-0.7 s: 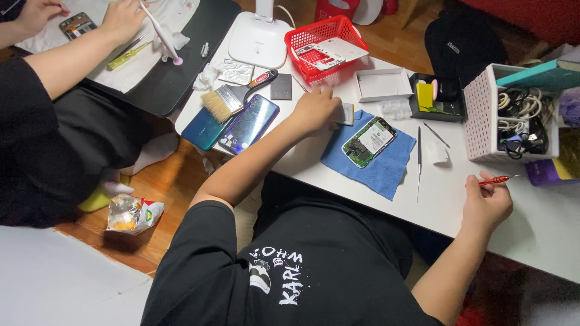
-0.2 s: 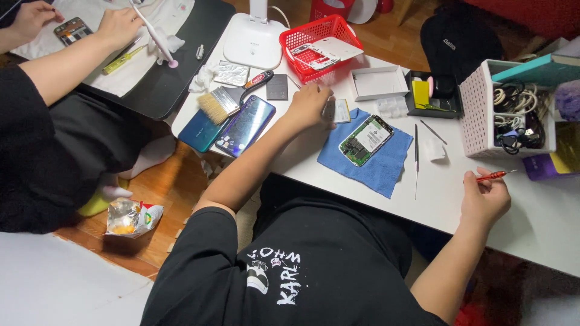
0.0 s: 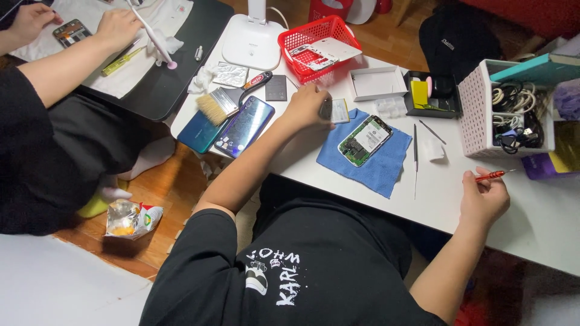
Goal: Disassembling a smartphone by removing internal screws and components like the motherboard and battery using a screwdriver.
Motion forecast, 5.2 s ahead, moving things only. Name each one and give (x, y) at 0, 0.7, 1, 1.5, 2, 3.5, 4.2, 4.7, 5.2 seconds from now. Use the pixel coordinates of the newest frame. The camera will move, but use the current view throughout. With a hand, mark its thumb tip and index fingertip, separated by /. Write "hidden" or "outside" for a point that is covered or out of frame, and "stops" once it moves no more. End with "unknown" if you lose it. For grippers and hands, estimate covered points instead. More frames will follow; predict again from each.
silver phone battery with yellow edge: (338, 110) (337, 110) (337, 111) (336, 99) (302, 72) (200, 60) (206, 61) (205, 45) hidden
left hand: (335, 128)/(328, 101) (334, 128)/(329, 101) (329, 114)/(333, 101) (334, 86)/(336, 81) (288, 64)/(290, 57) (229, 53)/(215, 49) (243, 61)/(230, 56) (258, 66)/(249, 52) (320, 128)/(318, 105)

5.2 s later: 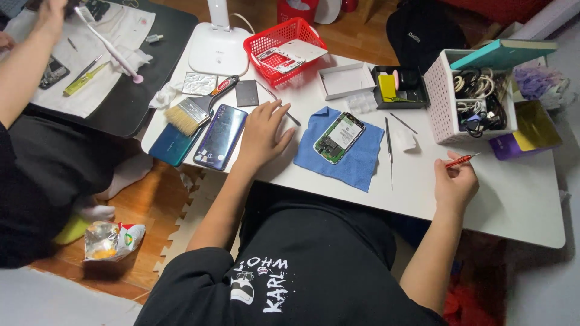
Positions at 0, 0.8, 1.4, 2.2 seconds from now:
black phone battery: (246, 93) (250, 86) (261, 90) (254, 68)
left hand: (293, 129)/(288, 106) (253, 96)/(240, 85) (262, 87)/(249, 98) (254, 66)/(249, 71)

